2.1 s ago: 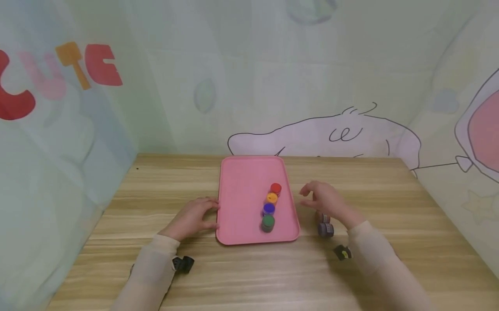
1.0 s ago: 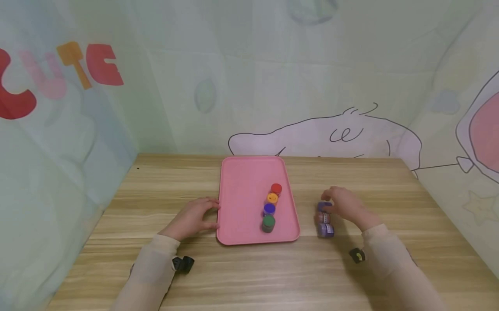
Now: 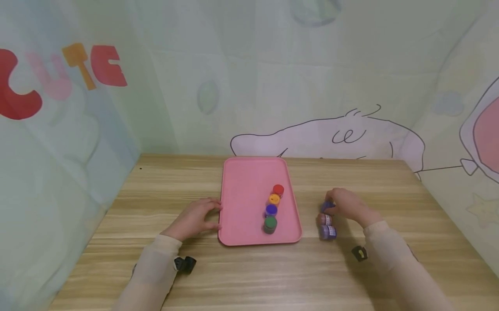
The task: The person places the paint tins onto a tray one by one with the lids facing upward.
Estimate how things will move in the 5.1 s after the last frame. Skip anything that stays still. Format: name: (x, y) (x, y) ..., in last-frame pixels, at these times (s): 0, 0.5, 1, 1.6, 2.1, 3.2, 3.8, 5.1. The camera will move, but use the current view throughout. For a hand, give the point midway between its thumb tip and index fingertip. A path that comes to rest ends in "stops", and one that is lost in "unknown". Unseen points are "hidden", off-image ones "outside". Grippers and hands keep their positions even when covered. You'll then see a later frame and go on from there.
blue paint tin: (327, 206) (326, 201) (319, 197) (304, 206) (292, 215) (289, 223) stops
right hand: (315, 208) (314, 202) (309, 198) (295, 207) (282, 216) (279, 224) (284, 218) (309, 215)

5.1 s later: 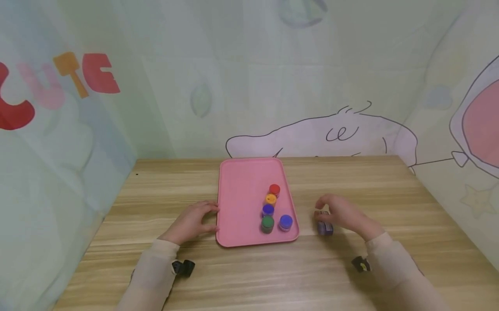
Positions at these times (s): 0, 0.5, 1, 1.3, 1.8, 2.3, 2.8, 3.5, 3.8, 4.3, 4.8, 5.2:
brown paint tin: (321, 217) (321, 217) (321, 217) (320, 217) (319, 212) (316, 206) (306, 203) (291, 206) (288, 207) stops
right hand: (306, 213) (309, 214) (308, 217) (308, 218) (307, 216) (305, 209) (294, 205) (280, 206) (278, 207) (277, 209) (278, 210) (282, 208)

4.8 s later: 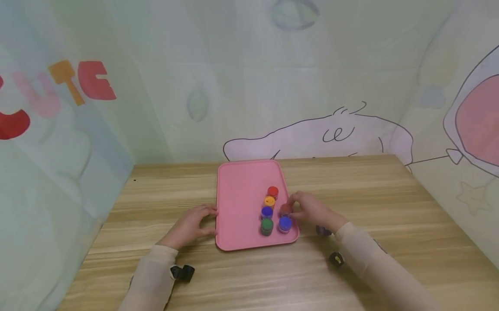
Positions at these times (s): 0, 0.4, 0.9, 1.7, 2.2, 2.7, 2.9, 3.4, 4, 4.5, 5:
purple paint tin: (323, 231) (323, 231) (323, 231) (323, 231) (323, 227) (323, 227) (323, 227) (318, 221) (314, 217) (309, 212) (302, 206)
right hand: (276, 212) (281, 209) (294, 210) (305, 221) (308, 228) (310, 230) (309, 229) (305, 223) (301, 218) (297, 213) (290, 208)

